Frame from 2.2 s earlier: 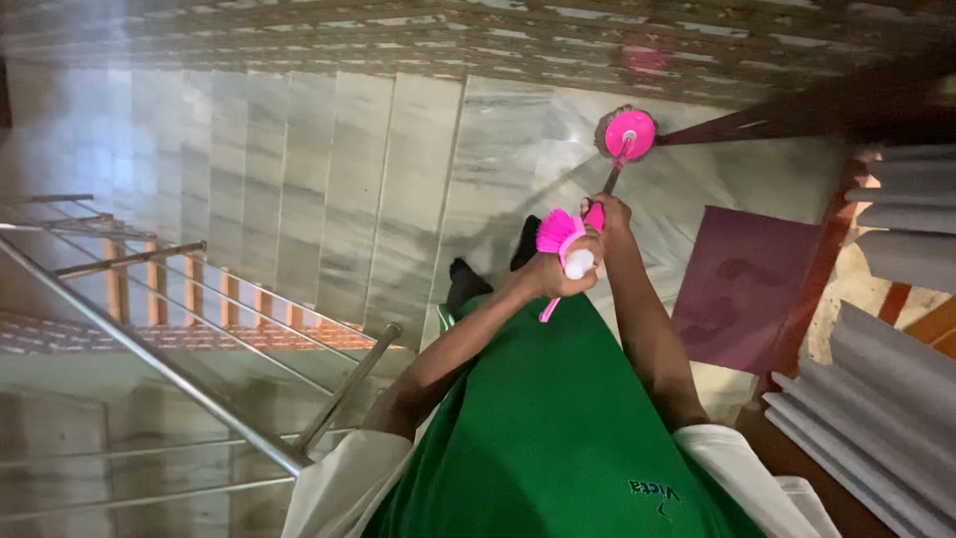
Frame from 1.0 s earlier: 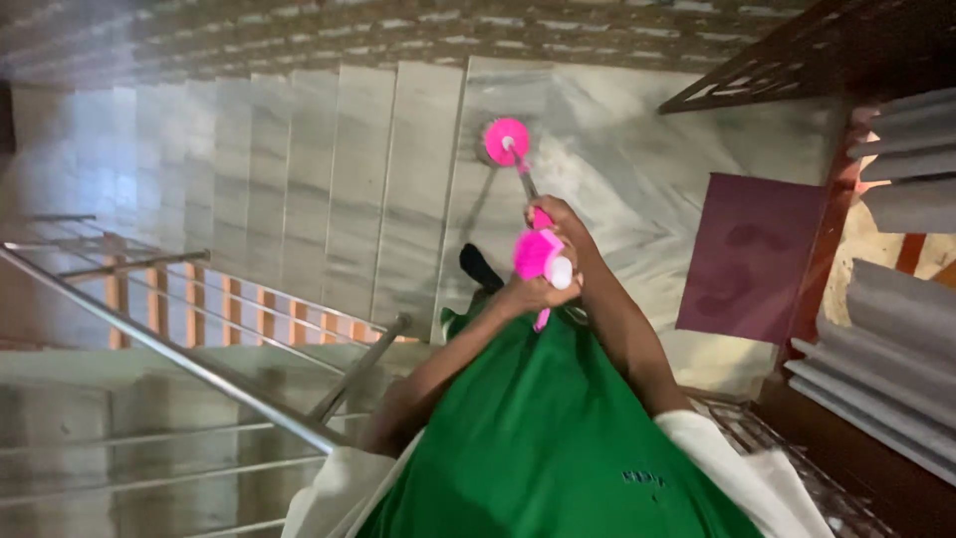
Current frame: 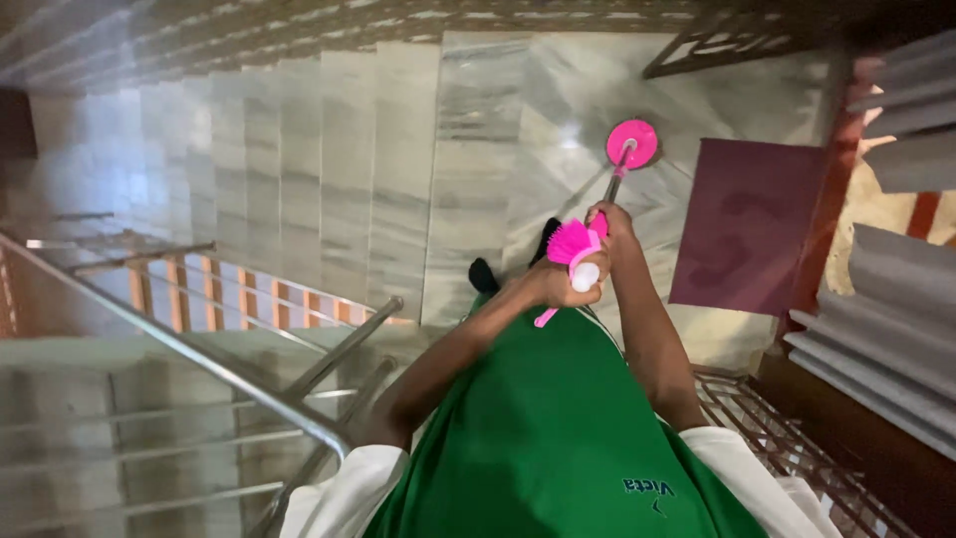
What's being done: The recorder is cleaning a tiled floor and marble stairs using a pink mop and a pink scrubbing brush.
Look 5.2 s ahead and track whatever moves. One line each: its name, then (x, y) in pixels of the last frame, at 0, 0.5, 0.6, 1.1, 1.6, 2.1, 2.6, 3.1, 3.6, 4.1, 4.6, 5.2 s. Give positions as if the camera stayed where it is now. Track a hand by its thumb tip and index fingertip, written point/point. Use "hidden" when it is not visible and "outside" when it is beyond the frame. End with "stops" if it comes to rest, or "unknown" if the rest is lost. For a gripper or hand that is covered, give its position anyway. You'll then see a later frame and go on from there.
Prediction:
pink spin mop: (618, 173) (455, 201) (451, 202) (588, 172) (773, 113) (821, 64) (894, 47) (910, 73) (919, 77) (795, 83) (629, 96) (706, 196)
pink scrubbing brush: (574, 247) (495, 295) (504, 296) (598, 282) (667, 210) (679, 127) (742, 119) (768, 87) (816, 89) (717, 98) (629, 171) (673, 287)
left hand: (596, 290)/(597, 281) (520, 321)/(516, 309) (523, 320)/(525, 294) (604, 326)/(599, 316) (695, 238)/(715, 222) (703, 172)/(725, 155) (778, 153)/(798, 137) (795, 136)/(821, 123) (843, 142)/(875, 125) (768, 131)/(783, 122) (670, 197)/(669, 187) (720, 323)/(705, 318)
right hand: (591, 200)/(596, 205) (482, 231)/(488, 247) (487, 235)/(490, 246) (584, 215)/(579, 218) (703, 155)/(698, 159) (712, 125)/(723, 126) (784, 111)/(787, 113) (775, 119)/(771, 122) (793, 130)/(785, 134) (703, 122)/(697, 130) (630, 144)/(616, 136) (677, 229)/(673, 230)

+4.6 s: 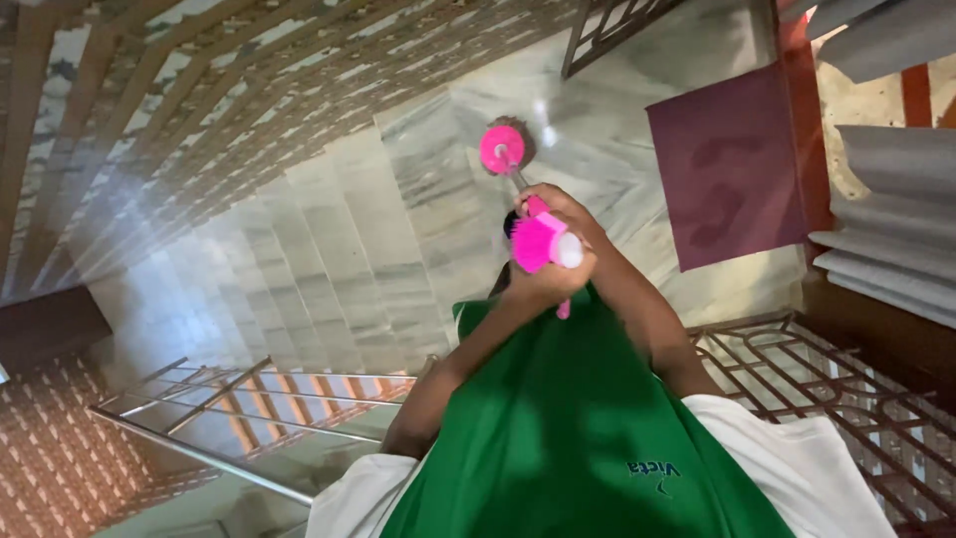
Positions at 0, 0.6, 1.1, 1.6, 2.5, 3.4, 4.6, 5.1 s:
pink spin mop: (515, 176) (633, 220) (565, 264) (416, 334) (665, 317) (661, 322) (623, 391) (570, 326)
pink scrubbing brush: (539, 245) (624, 328) (523, 403) (464, 450) (643, 451) (591, 389) (533, 423) (440, 375)
left hand: (585, 254)/(579, 246) (679, 349)/(663, 349) (573, 402)/(566, 409) (498, 436)/(487, 447) (662, 483)/(663, 474) (600, 429)/(602, 428) (540, 472)/(535, 464) (484, 414)/(477, 412)
right hand: (537, 210)/(525, 205) (630, 244)/(628, 245) (562, 276)/(565, 276) (469, 348)/(471, 352) (647, 348)/(639, 355) (615, 315)/(609, 317) (583, 368)/(579, 367) (529, 301)/(529, 301)

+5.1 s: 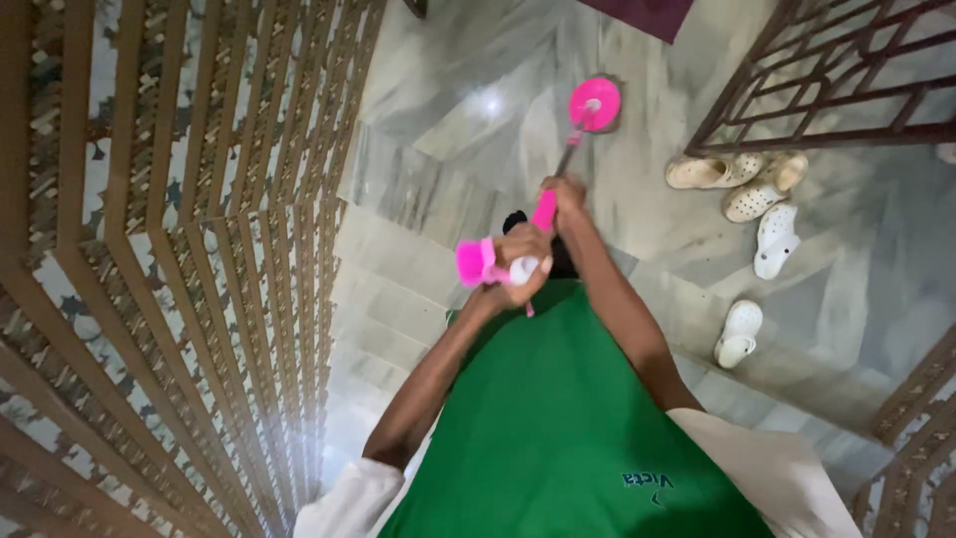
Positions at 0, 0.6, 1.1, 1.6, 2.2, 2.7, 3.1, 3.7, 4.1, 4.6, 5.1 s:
pink spin mop: (574, 142) (505, 182) (646, 135) (555, 130) (581, 193) (644, 201) (665, 188) (646, 181) (721, 137) (762, 60) outside
pink scrubbing brush: (480, 263) (532, 291) (591, 264) (503, 272) (543, 275) (611, 233) (640, 205) (633, 200) (675, 254) (650, 233) (720, 89)
brown metal grille door: (851, 75) (851, 75) (851, 75) (851, 75) (851, 75) (851, 75) outside outside stops
left hand: (550, 259)/(542, 263) (584, 292)/(570, 290) (650, 286)/(640, 283) (566, 271)/(557, 269) (583, 310)/(575, 302) (649, 277)/(641, 268) (678, 254)/(664, 252) (684, 237)/(674, 231) (713, 278)/(716, 268) (693, 241)/(705, 228) (785, 92)/(797, 78)
right hand: (543, 180)/(544, 181) (509, 212)/(509, 219) (611, 174)/(614, 174) (530, 177)/(536, 174) (557, 214)/(555, 215) (848, 196)/(834, 194) (949, 102)/outside (623, 201)/(627, 197) (664, 177)/(662, 189) (666, 166)/(673, 163) (741, 37)/(744, 41)

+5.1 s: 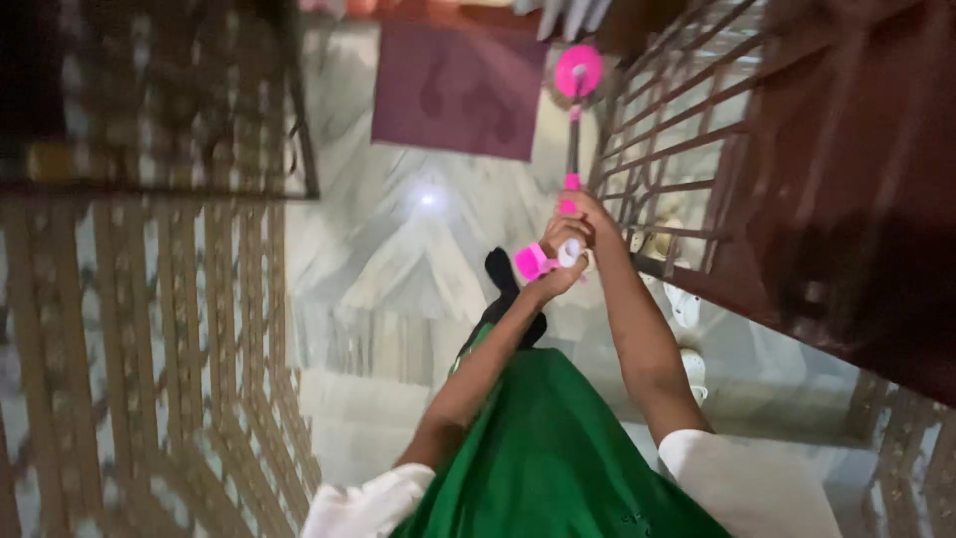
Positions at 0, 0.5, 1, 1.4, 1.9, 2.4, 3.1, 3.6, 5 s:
pink spin mop: (574, 120) (561, 177) (545, 363) (520, 367) (497, 357) (489, 355) (519, 323) (568, 280) (748, 120)
pink scrubbing brush: (532, 263) (512, 304) (493, 378) (458, 396) (436, 385) (432, 382) (476, 385) (493, 361) (693, 265)
brown metal grille door: (762, 172) (762, 172) (762, 172) (732, 165) (691, 130) (564, 72) outside stops
left hand: (583, 251)/(583, 245) (570, 298)/(565, 295) (550, 397)/(544, 390) (514, 409)/(514, 401) (492, 389)/(489, 387) (488, 384)/(483, 382) (524, 401)/(520, 400) (553, 388)/(543, 378) (737, 265)/(747, 249)
right hand: (555, 187)/(560, 188) (543, 227)/(543, 238) (635, 286)/(635, 281) (695, 225)/(767, 220) (623, 213)/(684, 214) (479, 145)/(507, 86) (518, 331)/(514, 315) (551, 308)/(547, 290) (670, 175)/(673, 184)

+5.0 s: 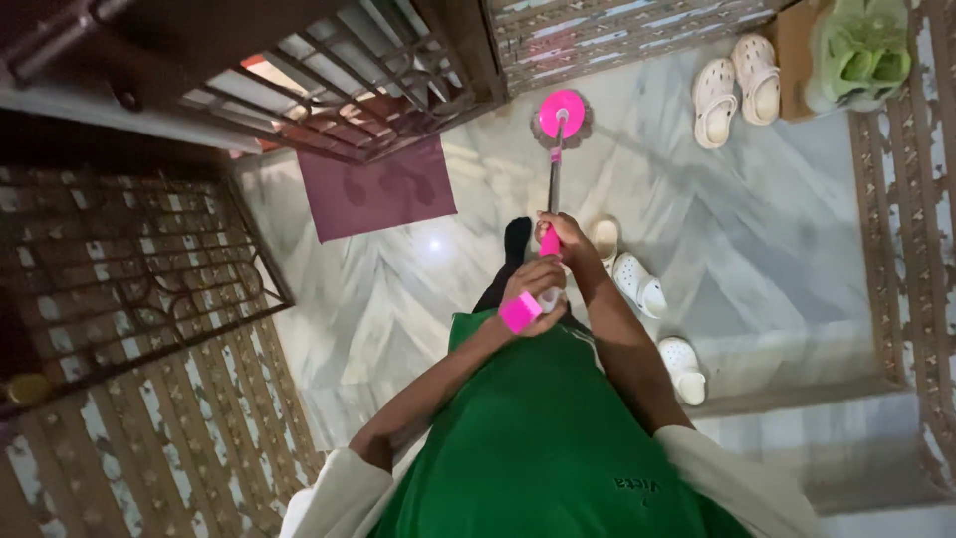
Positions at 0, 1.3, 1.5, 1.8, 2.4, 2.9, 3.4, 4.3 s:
pink spin mop: (556, 155) (650, 97) (614, 105) (570, 116) (616, 180) (713, 239) (599, 238) (533, 300)
pink scrubbing brush: (521, 312) (568, 234) (561, 253) (552, 256) (646, 335) (629, 351) (557, 383) (596, 411)
left hand: (563, 299)/(562, 284) (610, 225)/(612, 216) (594, 227)/(597, 221) (579, 233)/(578, 222) (659, 341)/(670, 325) (656, 361)/(661, 359) (584, 380)/(584, 374) (614, 423)/(614, 409)
right hand: (537, 209)/(542, 216) (608, 171)/(606, 178) (584, 179)/(583, 186) (554, 179)/(555, 190) (613, 247)/(621, 237) (662, 264)/(654, 273) (568, 272)/(567, 279) (557, 334)/(552, 321)

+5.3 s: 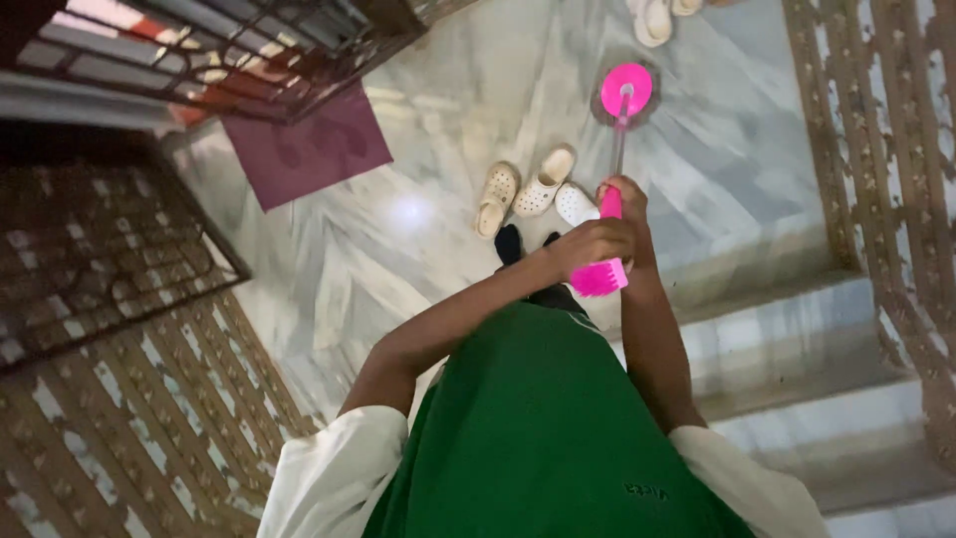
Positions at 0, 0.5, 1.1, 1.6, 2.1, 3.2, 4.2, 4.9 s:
pink spin mop: (621, 127) (559, 130) (511, 194) (448, 266) (461, 245) (433, 154) (427, 123) (440, 118)
pink scrubbing brush: (599, 278) (551, 268) (465, 267) (395, 329) (409, 299) (406, 184) (410, 144) (384, 136)
beige clog: (496, 199) (496, 199) (496, 199) (496, 199) (496, 199) (496, 199) (496, 192) (546, 160)
left hand: (620, 273)/(626, 262) (577, 250)/(575, 245) (517, 265)/(518, 260) (449, 319)/(447, 315) (458, 295)/(459, 288) (430, 138)/(431, 148) (433, 114)/(443, 115) (404, 111)/(417, 109)
right hand: (611, 178)/(608, 181) (550, 170)/(558, 165) (588, 338)/(587, 338) (554, 342)/(553, 343) (537, 333)/(543, 326) (549, 225)/(549, 223) (494, 207)/(489, 190) (568, 153)/(563, 144)

